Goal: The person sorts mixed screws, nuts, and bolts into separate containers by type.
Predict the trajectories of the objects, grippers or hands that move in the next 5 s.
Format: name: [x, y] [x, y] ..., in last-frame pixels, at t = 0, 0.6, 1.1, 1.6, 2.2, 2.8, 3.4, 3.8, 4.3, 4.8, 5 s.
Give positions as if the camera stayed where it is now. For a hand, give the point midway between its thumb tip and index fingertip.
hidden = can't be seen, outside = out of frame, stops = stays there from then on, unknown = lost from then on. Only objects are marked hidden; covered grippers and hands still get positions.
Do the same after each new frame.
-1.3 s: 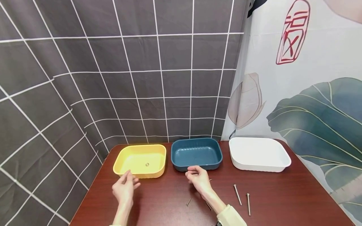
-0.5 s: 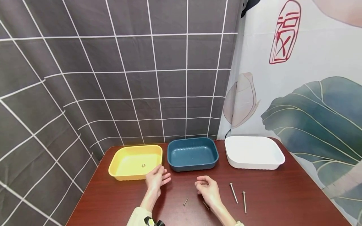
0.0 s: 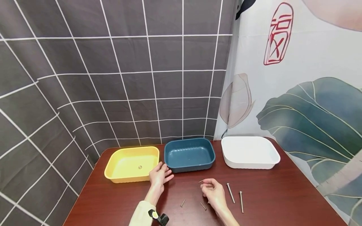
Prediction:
small thin screw: [204, 206] [204, 206] [204, 206] [204, 206] [202, 205] [202, 202] [204, 172] [199, 157] [193, 155] [179, 155] [179, 155]
right hand: [204, 186] [205, 195] [206, 200] [206, 206] [207, 210] [207, 207] [207, 176] [201, 160] [199, 156] [200, 156] [201, 158]

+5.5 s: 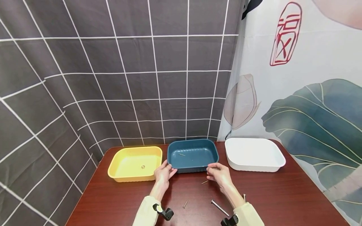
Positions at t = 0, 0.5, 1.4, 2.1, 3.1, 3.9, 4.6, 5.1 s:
small thin screw: [205, 182] [205, 182] [204, 183] [204, 183] [204, 169] [206, 152] [186, 154] [186, 154]
right hand: [210, 170] [212, 177] [208, 181] [207, 184] [209, 173] [209, 153] [210, 155] [203, 171]

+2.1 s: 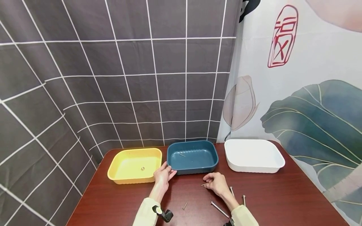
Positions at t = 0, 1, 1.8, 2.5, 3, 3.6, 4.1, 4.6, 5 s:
small thin screw: [204, 185] [204, 170] [206, 153] [185, 155] stops
right hand: [207, 185] [209, 174] [209, 155] [209, 156] [202, 172] [194, 197] [192, 203] [190, 207] [191, 208]

